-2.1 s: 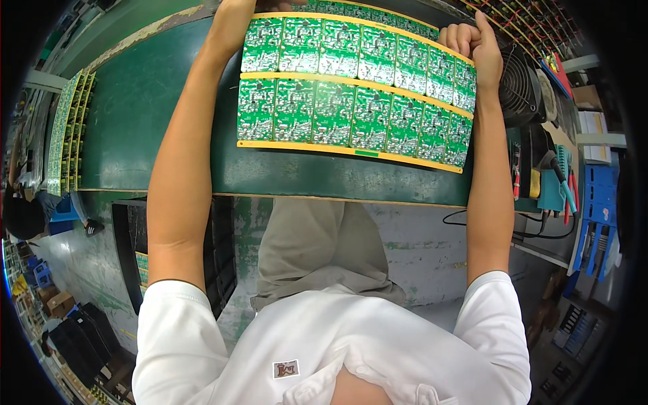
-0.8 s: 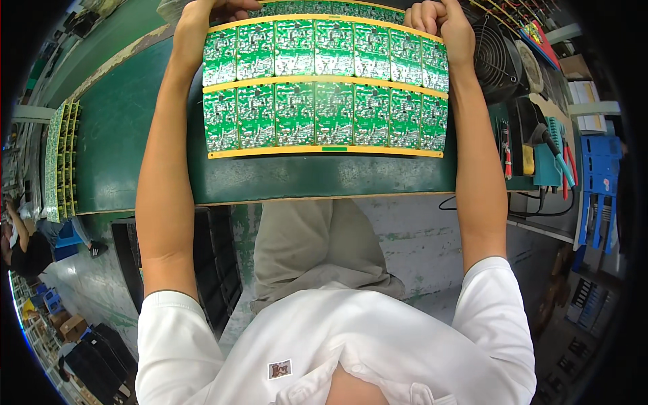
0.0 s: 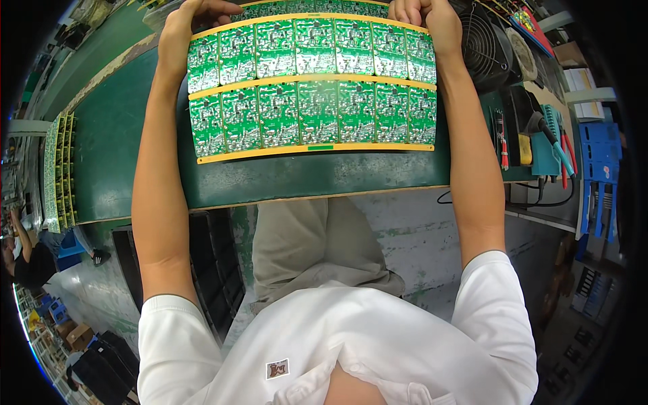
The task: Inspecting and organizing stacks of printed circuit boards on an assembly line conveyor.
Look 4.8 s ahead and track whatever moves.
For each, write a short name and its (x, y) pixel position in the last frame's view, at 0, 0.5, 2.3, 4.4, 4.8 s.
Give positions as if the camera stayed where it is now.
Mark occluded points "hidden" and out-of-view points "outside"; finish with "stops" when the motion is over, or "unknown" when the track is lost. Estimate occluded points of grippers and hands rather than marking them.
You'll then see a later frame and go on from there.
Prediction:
green circuit board panel with yellow edges: (318, 78) (313, 77) hidden (282, 76) (292, 76)

